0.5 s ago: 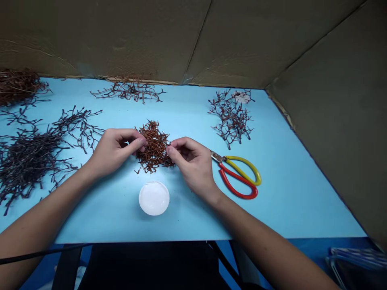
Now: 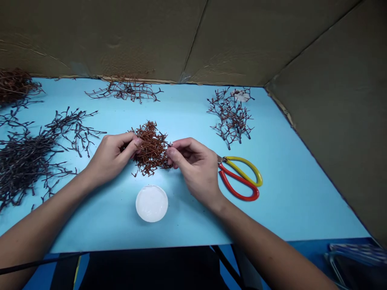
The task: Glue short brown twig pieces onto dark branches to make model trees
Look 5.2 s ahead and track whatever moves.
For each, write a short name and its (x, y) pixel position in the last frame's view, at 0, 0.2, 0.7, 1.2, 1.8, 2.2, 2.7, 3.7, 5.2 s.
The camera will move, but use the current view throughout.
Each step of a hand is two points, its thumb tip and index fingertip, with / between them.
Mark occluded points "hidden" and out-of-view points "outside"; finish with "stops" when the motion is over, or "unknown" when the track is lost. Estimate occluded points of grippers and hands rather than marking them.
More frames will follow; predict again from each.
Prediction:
dark forked branch: (158, 143) (158, 142) (154, 141) (148, 148) (148, 149) (147, 150) (146, 150) (177, 130) (157, 154)
short brown twig piece: (141, 142) (144, 143) (156, 147) (157, 151) (157, 153) (157, 155) (156, 154) (185, 136) (169, 156)
short brown twig piece: hidden hidden hidden hidden hidden hidden hidden (139, 151) (150, 148)
left hand: (140, 141)/(137, 155) (142, 142)/(143, 147) (153, 152)/(154, 154) (157, 154)/(155, 157) (156, 156)/(155, 158) (156, 157)/(155, 160) (155, 155)/(153, 160) (138, 152)/(141, 153) (153, 147)/(148, 153)
right hand: (167, 147)/(169, 150) (167, 147)/(170, 145) (169, 151)/(175, 150) (164, 157)/(171, 155) (164, 158)/(172, 156) (162, 160)/(168, 157) (160, 159)/(167, 158) (181, 141)/(183, 146) (169, 162)/(173, 165)

